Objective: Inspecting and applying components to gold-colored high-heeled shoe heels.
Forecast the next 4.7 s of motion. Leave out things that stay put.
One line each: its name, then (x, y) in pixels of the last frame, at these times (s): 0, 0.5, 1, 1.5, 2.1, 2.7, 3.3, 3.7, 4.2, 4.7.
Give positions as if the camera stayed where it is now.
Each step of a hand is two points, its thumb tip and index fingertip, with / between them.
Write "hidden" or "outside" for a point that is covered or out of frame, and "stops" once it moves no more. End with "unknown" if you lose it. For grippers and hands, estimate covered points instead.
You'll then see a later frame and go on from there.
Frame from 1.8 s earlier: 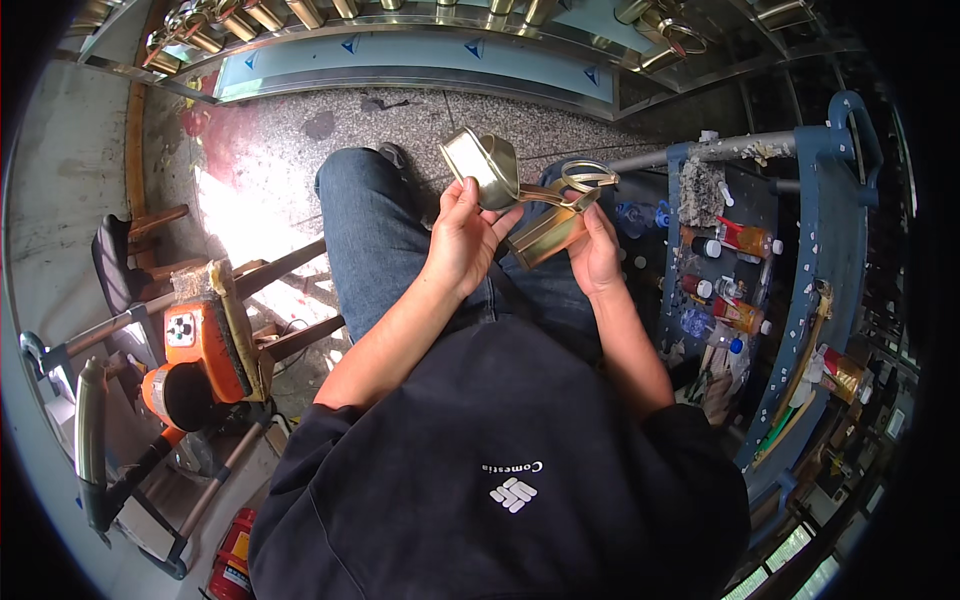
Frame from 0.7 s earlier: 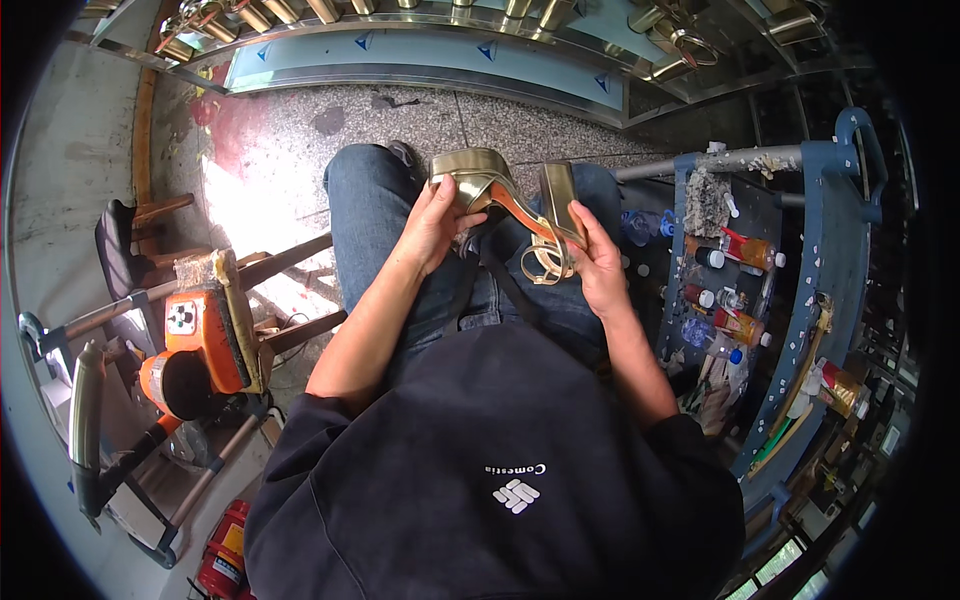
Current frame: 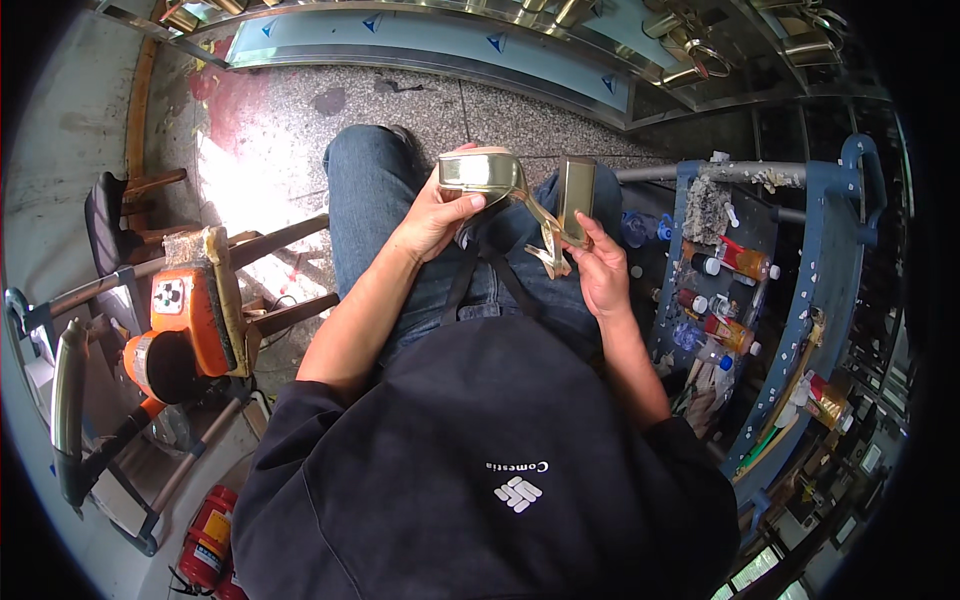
gold high-heeled platform sandal: (522, 195) (524, 199) (439, 187) (202, 194) (121, 292) (120, 291) (118, 288) (208, 256) (444, 211) (445, 207)
left hand: (483, 205)/(474, 148) (489, 224)/(476, 152) (380, 150)/(435, 133) (148, 209)/(172, 165) (96, 294)/(98, 278) (98, 287)/(97, 270) (91, 292)/(90, 263) (152, 268)/(176, 212) (399, 222)/(444, 186) (399, 217)/(439, 186)
right hand: (573, 255)/(573, 218) (574, 245)/(570, 223) (477, 273)/(463, 253) (472, 277)/(453, 248) (490, 265)/(477, 240) (492, 265)/(480, 242) (493, 263)/(479, 240) (392, 233)/(385, 165) (422, 236)/(450, 171) (431, 228)/(454, 178)

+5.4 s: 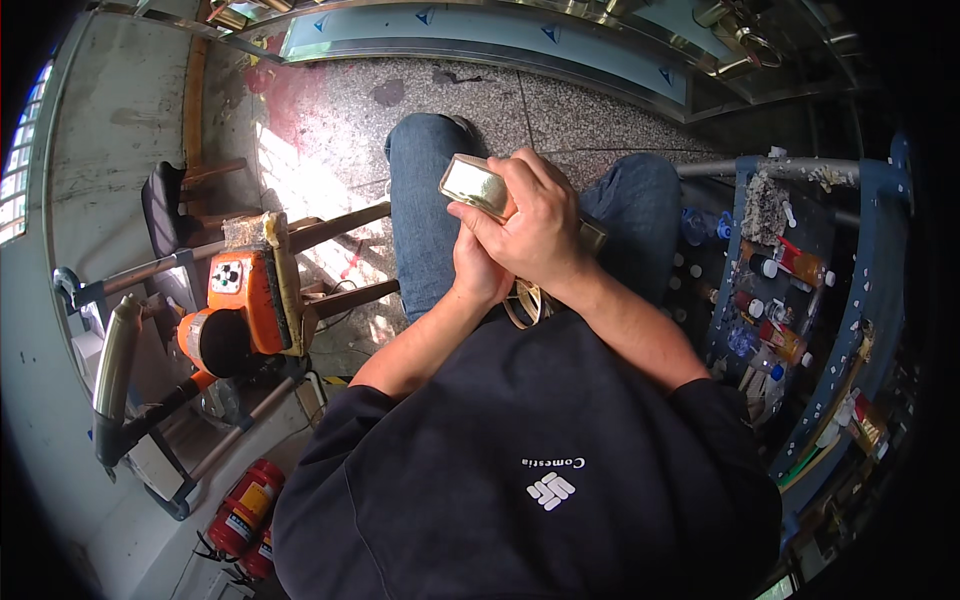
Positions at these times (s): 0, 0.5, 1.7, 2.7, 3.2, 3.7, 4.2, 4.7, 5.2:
gold high-heeled platform sandal: (486, 195) (489, 192) (560, 192) (562, 192) (579, 158) (582, 187) (583, 201) (575, 207) (570, 198)
left hand: (473, 206)/(492, 176) (477, 200)/(503, 175) (504, 182)/(508, 188) (504, 162)/(516, 172) (518, 129)/(531, 139) (535, 155)/(542, 163) (534, 162)/(542, 168) (532, 166)/(544, 172) (517, 160)/(534, 162)
right hand: (467, 213)/(490, 163) (486, 215)/(496, 165) (592, 253)/(643, 188) (601, 243)/(608, 202) (608, 223)/(619, 186) (739, 239)/(744, 235) (768, 213)/(786, 218) (768, 208)/(782, 209) (771, 202)/(778, 205)

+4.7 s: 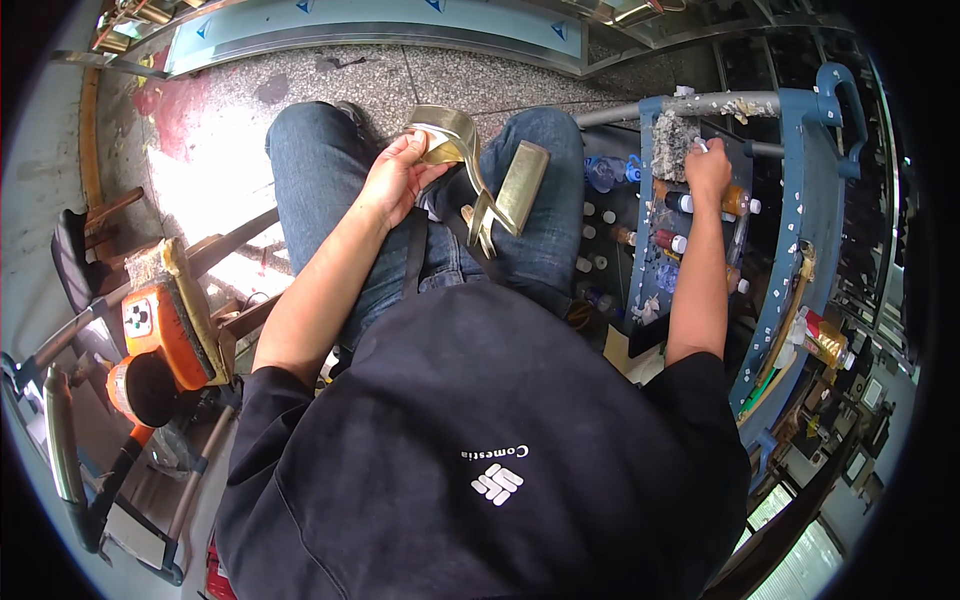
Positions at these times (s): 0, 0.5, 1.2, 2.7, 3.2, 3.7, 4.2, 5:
gold high-heeled platform sandal: (475, 171) (467, 162) (474, 175) (477, 176) (481, 174) (485, 172) (474, 147) (451, 128)
glue syringe: (699, 144) (703, 142) (531, 161) (509, 187) (511, 187) (555, 176) (705, 156) (694, 137)
right hand: (693, 145)/(708, 144) (696, 138)/(703, 140) (572, 197)/(575, 186) (535, 210)/(541, 201) (533, 215)/(540, 206) (571, 217)/(576, 207) (697, 158)/(703, 155) (578, 140)/(580, 122)

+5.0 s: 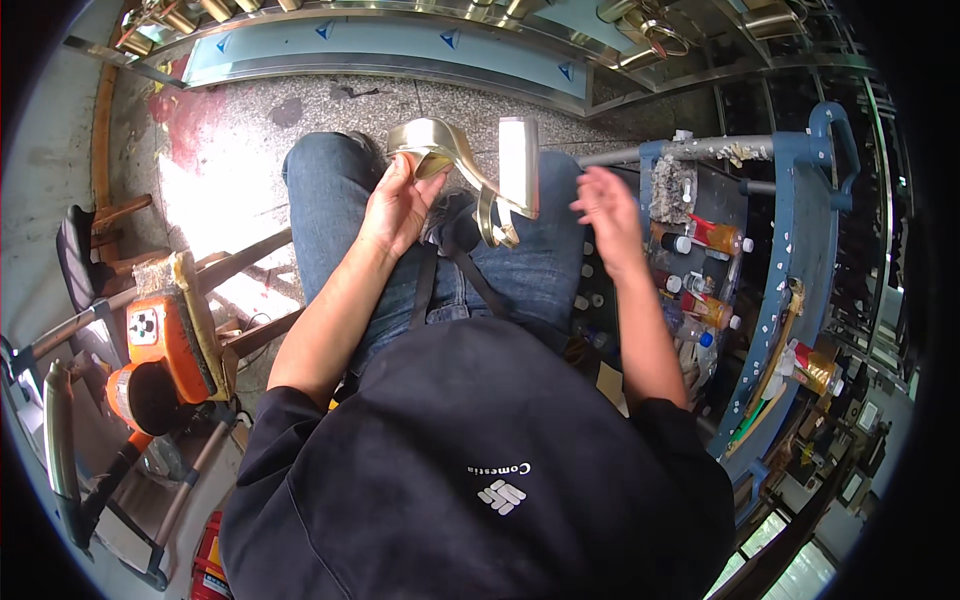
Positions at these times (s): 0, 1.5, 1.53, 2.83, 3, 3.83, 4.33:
gold high-heeled platform sandal: (470, 172) (447, 158) (435, 153) (52, 353) (53, 362) (87, 433) (110, 220)
left hand: (405, 158)/(422, 153) (458, 192)/(462, 196) (445, 188)/(450, 191) (63, 364)/(65, 358) (64, 371)/(65, 367) (102, 447)/(97, 440) (129, 246)/(133, 218)
right hand: (584, 190)/(586, 172) (535, 210)/(529, 189) (538, 211)/(532, 191) (535, 286)/(539, 265) (536, 285)/(540, 264) (494, 292)/(490, 275) (795, 314)/(795, 315)

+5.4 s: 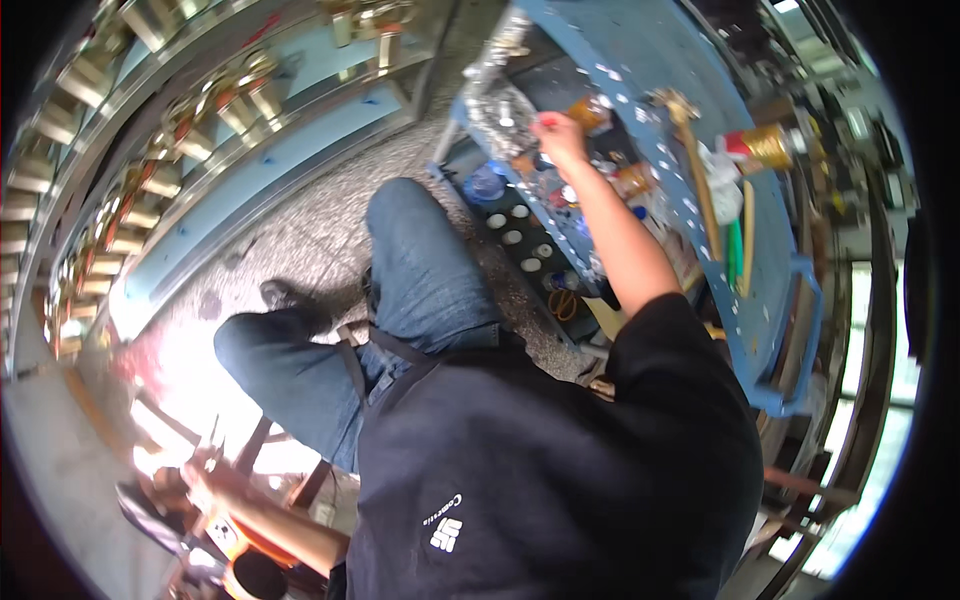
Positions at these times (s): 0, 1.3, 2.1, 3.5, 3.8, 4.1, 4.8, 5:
gold high-heeled platform sandal: (170, 454) (296, 374) (298, 377) (302, 379) (299, 373) (300, 378) stops
small red tool: (543, 124) (292, 424) (301, 414) (297, 414) (300, 409) (302, 414) stops
left hand: (193, 461)/(193, 451) (302, 406)/(316, 394) (311, 402)/(322, 404) stops
right hand: (540, 125)/(541, 119) (313, 399)/(308, 397) (322, 388)/(319, 386) (319, 392)/(314, 387) (323, 386)/(319, 382) (323, 392)/(320, 386) (311, 397)/(308, 391) (314, 394)/(314, 389)

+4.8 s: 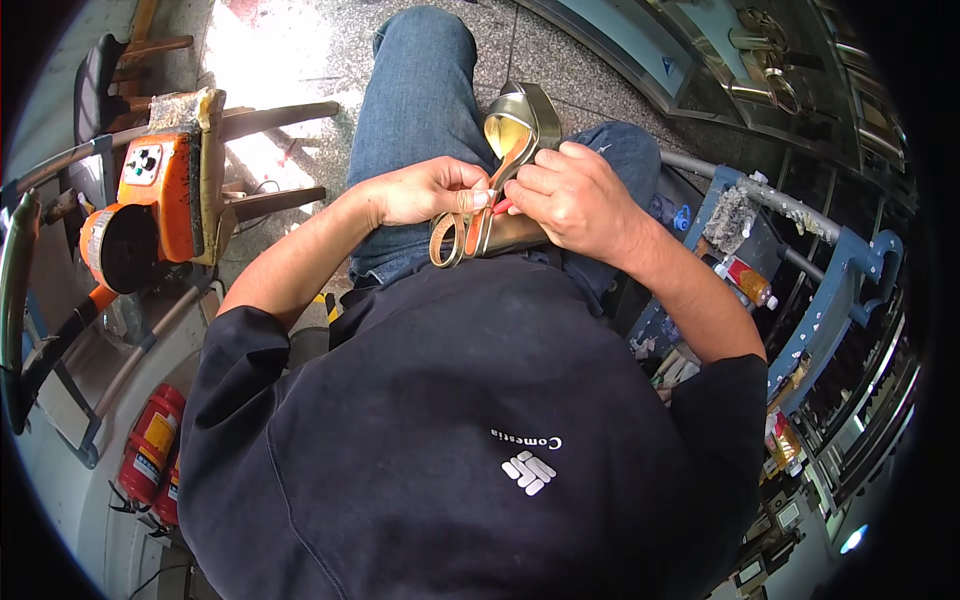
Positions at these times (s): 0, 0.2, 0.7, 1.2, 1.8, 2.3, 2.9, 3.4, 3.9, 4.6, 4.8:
gold high-heeled platform sandal: (504, 171) (503, 171) (513, 167) (537, 140) (546, 138) (560, 129) (593, 121) (558, 95) (544, 96) (533, 99) (539, 114)
glue syringe: hidden hidden hidden hidden (738, 229) (738, 229) (749, 243) (667, 178) (596, 182) (636, 155) (622, 140)
small red tool: (502, 206) (500, 204) (511, 198) (741, 216) (769, 259) (763, 239) (767, 242) stops
left hand: (489, 201)/(474, 216) (492, 199)/(478, 215) (485, 199)/(470, 212) (524, 174)/(513, 190) (536, 161)/(537, 166) (545, 162)/(540, 168) (573, 158)/(567, 166) (555, 134)/(551, 148) (545, 139)/(541, 153) (532, 143)/(526, 154) (531, 137)/(527, 151)
right hand: (516, 201)/(525, 194) (516, 201)/(526, 199) (532, 200)/(536, 194) (736, 216)/(737, 209) (766, 261)/(764, 257) (757, 240)/(758, 244) (748, 242)/(753, 246) (683, 226)/(692, 216) (615, 224)/(623, 212) (614, 204)/(635, 187) (570, 183)/(614, 159)

